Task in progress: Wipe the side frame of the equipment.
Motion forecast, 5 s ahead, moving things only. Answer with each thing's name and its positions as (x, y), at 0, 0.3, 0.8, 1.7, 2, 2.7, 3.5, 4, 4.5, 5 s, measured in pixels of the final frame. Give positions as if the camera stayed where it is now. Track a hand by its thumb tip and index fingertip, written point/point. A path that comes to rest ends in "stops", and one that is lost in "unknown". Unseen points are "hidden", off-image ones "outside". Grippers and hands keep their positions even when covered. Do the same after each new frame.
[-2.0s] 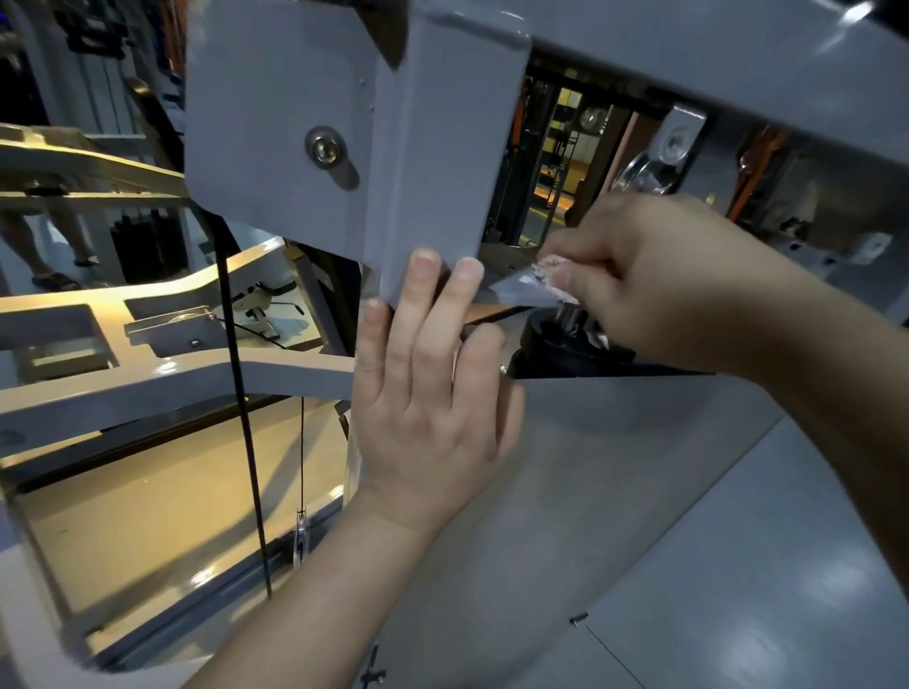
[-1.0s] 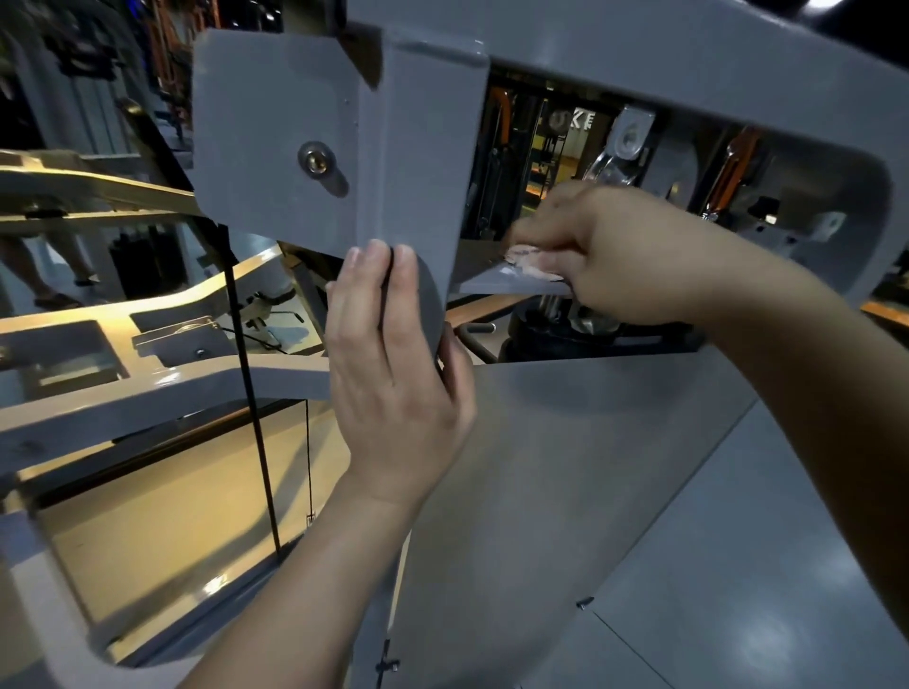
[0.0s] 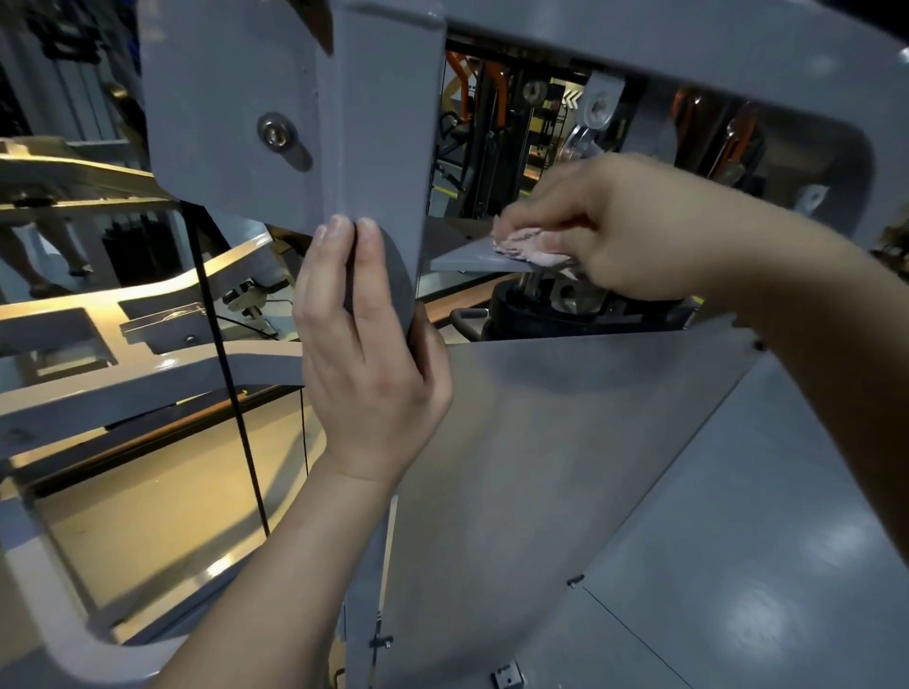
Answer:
small pale pink cloth: (528, 247) (526, 254) (489, 262) (528, 270) (580, 272) (548, 249) (455, 246) (443, 257) hidden hidden
left hand: (401, 302)/(349, 230) (407, 302)/(349, 230) (404, 305)/(346, 229) (404, 305)/(349, 230) (404, 303)/(349, 228) (404, 306)/(353, 227) (404, 304)/(351, 228) (406, 303)/(323, 235) stops
right hand: (540, 237)/(484, 243) (543, 243)/(484, 245) (511, 258)/(472, 267) (535, 259)/(537, 262) (585, 267)/(576, 261) (582, 228)/(569, 216) (456, 237)/(450, 262) (455, 231)/(491, 250) (451, 207)/(458, 207) (444, 153)/(455, 190)

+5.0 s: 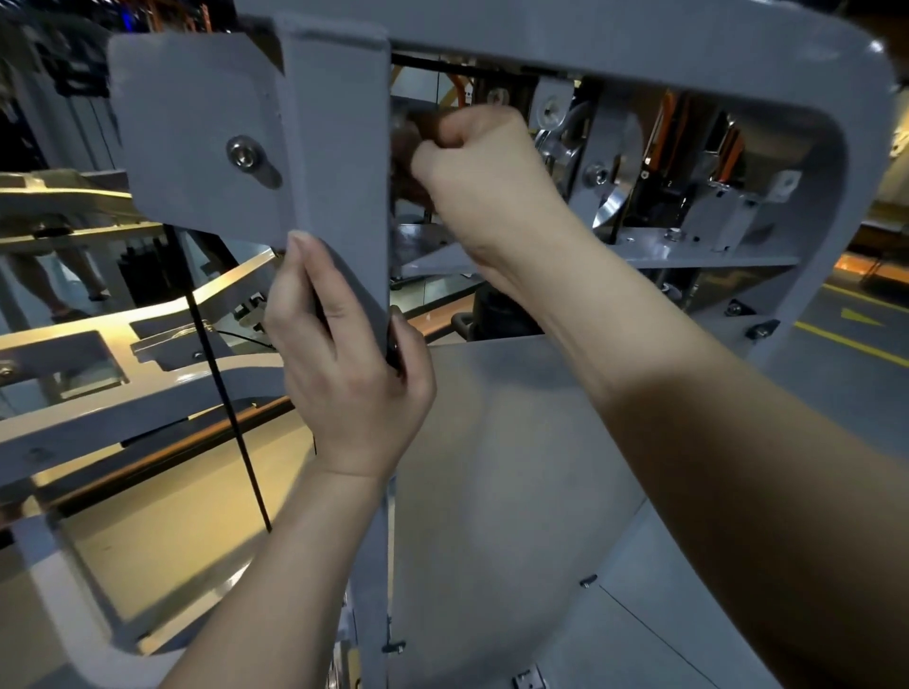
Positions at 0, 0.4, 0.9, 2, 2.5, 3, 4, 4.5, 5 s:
small pale pink cloth: hidden hidden hidden (477, 226) (495, 264) (584, 263) (685, 674) outside outside
left hand: (380, 310)/(291, 249) (381, 308)/(289, 250) (380, 309)/(295, 252) (384, 311)/(297, 250) (381, 309)/(297, 248) (390, 318)/(289, 245) outside/(694, 666) (597, 670)/outside (536, 671)/outside
right hand: (411, 163)/(424, 198) (432, 212)/(423, 205) (427, 220)/(419, 217) (483, 205)/(486, 228) (521, 248)/(516, 272) (608, 281)/(598, 258) (725, 657)/(691, 679) outside outside

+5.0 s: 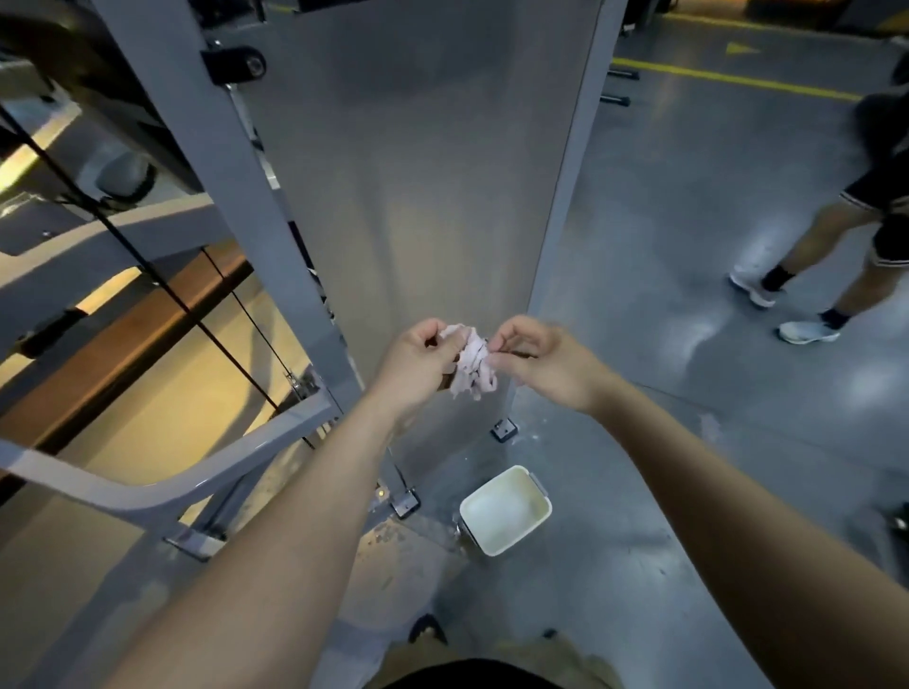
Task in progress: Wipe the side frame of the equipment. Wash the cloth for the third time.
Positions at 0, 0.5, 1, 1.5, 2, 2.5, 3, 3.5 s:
small pale pink cloth: (470, 361) (491, 375) (528, 394) (521, 477) (505, 514) (501, 517) (504, 515) (502, 508)
left hand: (467, 332)/(462, 348) (480, 338)/(470, 368) (487, 371)/(501, 388) (508, 471)/(480, 458) (498, 511)/(493, 520) (494, 514)/(487, 511) (497, 510)/(499, 511) (498, 498)/(503, 512)
right hand: (487, 361)/(494, 355) (507, 366)/(515, 365) (546, 386)/(554, 384) (531, 473)/(523, 467) (509, 501)/(514, 510) (503, 511)/(504, 502) (508, 504)/(510, 509) (505, 502)/(506, 510)

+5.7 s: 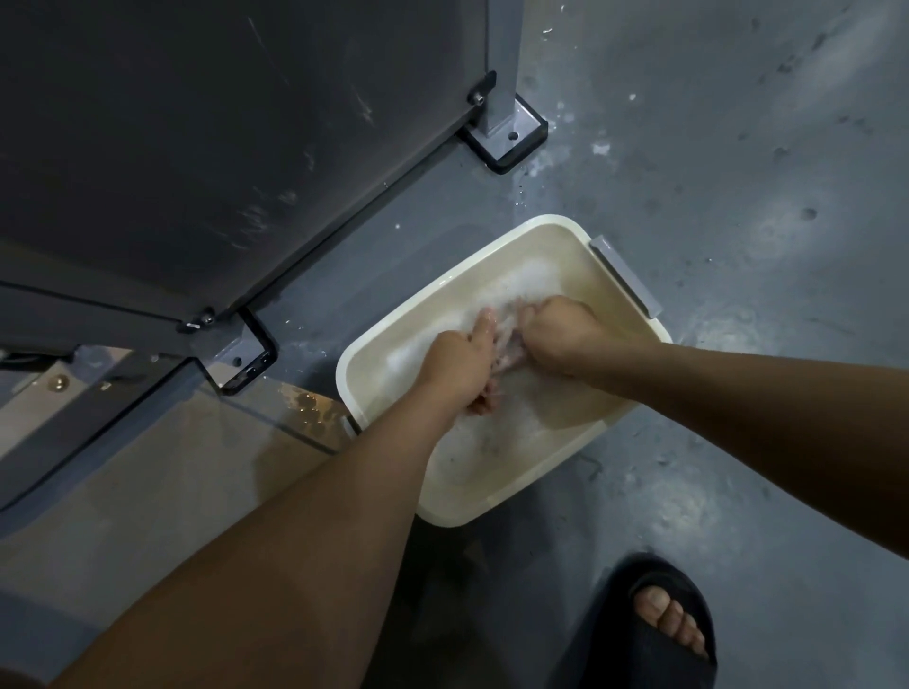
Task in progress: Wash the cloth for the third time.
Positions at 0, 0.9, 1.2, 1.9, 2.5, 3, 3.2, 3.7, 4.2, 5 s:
small pale pink cloth: (507, 348) (491, 371) (507, 372) (501, 385) (505, 390) (505, 396) (490, 367) (490, 394) (498, 380) (511, 402)
left hand: (486, 318)/(498, 355) (477, 362)/(498, 362) (497, 325)/(520, 362) (486, 371)/(495, 391) (483, 373)/(502, 384) (486, 339)/(509, 350) (470, 365)/(495, 363) (476, 366)/(505, 372) (480, 371)/(493, 376) (486, 378)/(506, 389)
right hand: (527, 311)/(532, 333) (481, 337)/(499, 375) (493, 305)/(502, 344) (516, 378)/(524, 378) (478, 338)/(500, 383) (498, 323)/(502, 354) (512, 329)/(525, 326) (477, 333)/(488, 387) (496, 349)/(512, 378) (475, 348)/(495, 397)

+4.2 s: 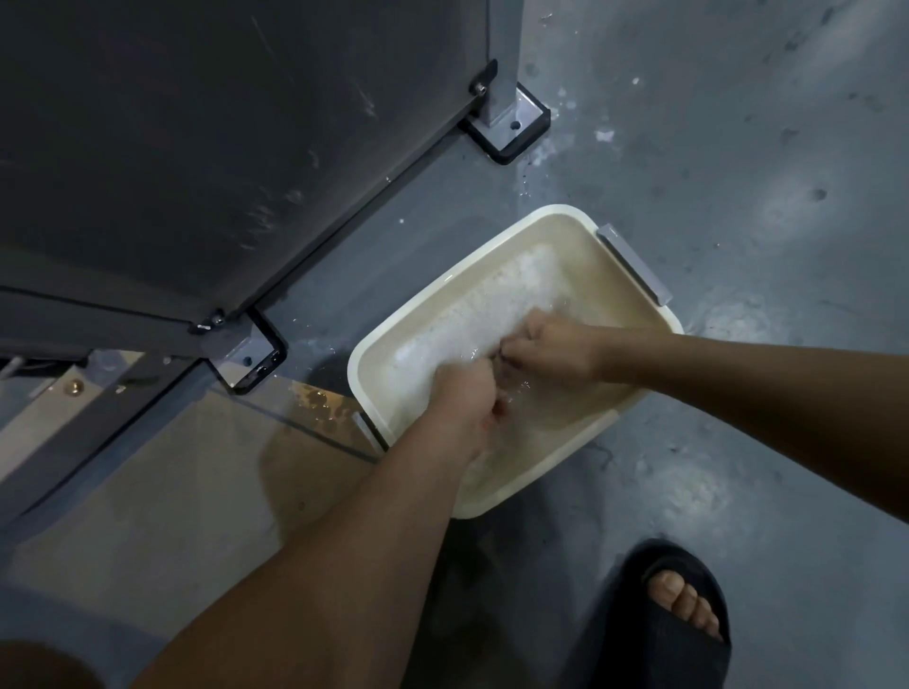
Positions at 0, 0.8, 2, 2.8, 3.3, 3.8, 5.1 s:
small pale pink cloth: (507, 372) (521, 393) (518, 390) (512, 356) (543, 321) (539, 346) (523, 342)
left hand: (489, 363)/(502, 368) (495, 370)/(516, 381) (518, 369)/(528, 379) (505, 375)/(505, 369) (536, 349)/(527, 336) (522, 327)/(494, 311) (499, 358)/(490, 366)
right hand: (505, 341)/(521, 370) (484, 341)/(505, 389) (491, 348)/(511, 386) (520, 352)/(514, 353) (532, 268)/(542, 318) (512, 303)/(504, 345) (534, 334)/(544, 332)

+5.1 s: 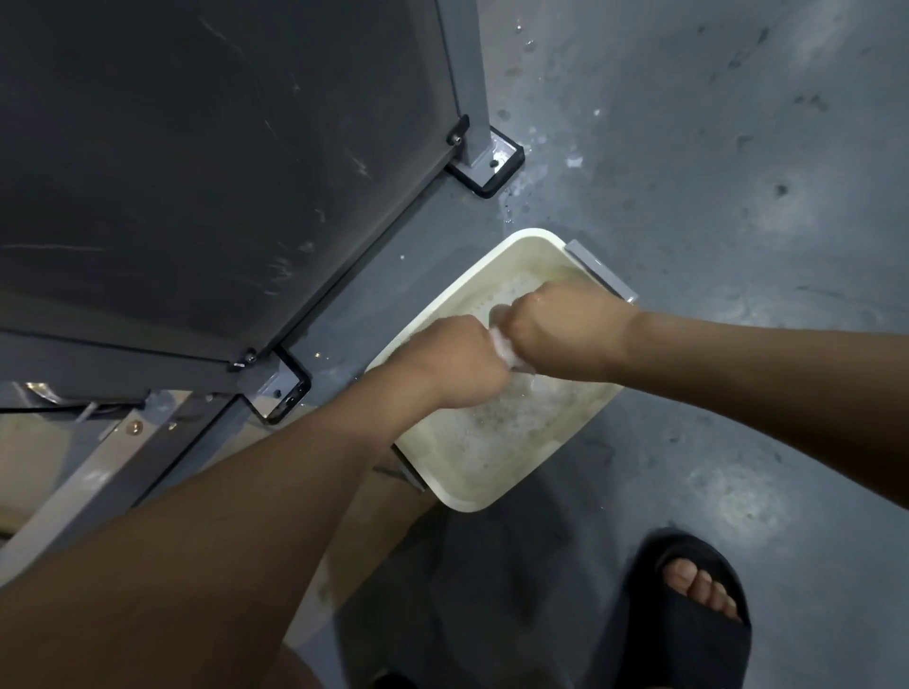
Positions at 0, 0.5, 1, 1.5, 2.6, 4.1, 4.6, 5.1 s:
small pale pink cloth: (506, 348) (504, 327) (497, 352) (498, 346) (496, 348) (501, 348) (496, 354) (492, 360)
left hand: (486, 364)/(479, 371) (493, 342)/(484, 307) (484, 355)/(476, 371) (495, 361)/(481, 352) (477, 379)/(481, 378) (485, 351)/(479, 372) (524, 396)/(494, 352) (488, 364)/(467, 346)
right hand: (516, 340)/(523, 338) (512, 371)/(530, 349) (504, 338)/(526, 350) (522, 333)/(537, 343) (540, 335)/(542, 345) (513, 331)/(534, 336) (478, 282)/(529, 304) (511, 355)/(537, 356)

